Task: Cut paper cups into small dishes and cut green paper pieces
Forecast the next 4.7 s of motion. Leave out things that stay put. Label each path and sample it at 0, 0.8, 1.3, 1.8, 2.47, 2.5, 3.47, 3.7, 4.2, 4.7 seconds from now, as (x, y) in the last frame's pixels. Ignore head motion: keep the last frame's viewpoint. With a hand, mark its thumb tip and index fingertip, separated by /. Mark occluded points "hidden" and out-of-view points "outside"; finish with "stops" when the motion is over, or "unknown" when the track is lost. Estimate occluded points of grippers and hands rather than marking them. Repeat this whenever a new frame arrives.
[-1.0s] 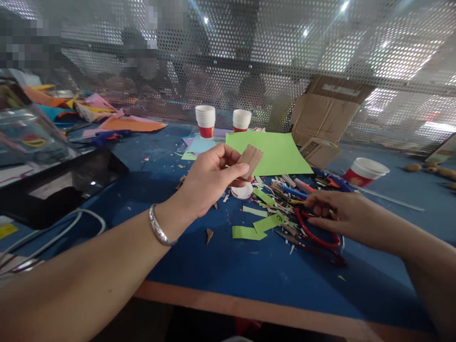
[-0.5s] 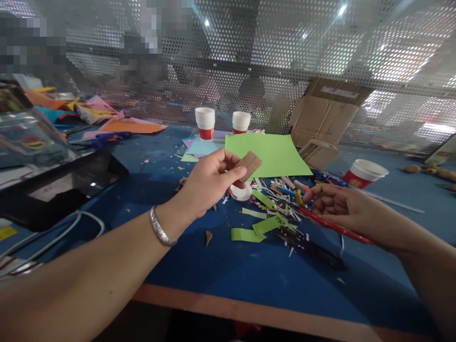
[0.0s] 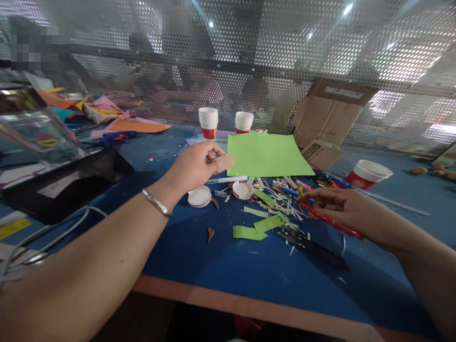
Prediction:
red and yellow scissors: (308, 203) (303, 221) (303, 221) (303, 221) (303, 221) (303, 221) (313, 198) (315, 193) (300, 204) (300, 210)
larger brown cardboard piece: (223, 163) (218, 169) (214, 173) stops
small brown cardboard strip: hidden (279, 187) (270, 180) (269, 184) (267, 186) (267, 186) (262, 179) (265, 182) (265, 184) (265, 189)
left hand: (219, 165)/(224, 158) (227, 169)/(228, 166) (265, 182)/(261, 182) (266, 182)/(264, 190) (274, 194)/(270, 193) (273, 194)/(271, 194) (268, 181)/(265, 185) (270, 184)/(268, 186) (273, 189)/(272, 188) (274, 194)/(274, 193)
right hand: (305, 207)/(299, 201) (280, 190)/(282, 184) (272, 184)/(272, 178) (274, 194)/(266, 178) (277, 193)/(277, 191) (278, 191)/(277, 191) unknown

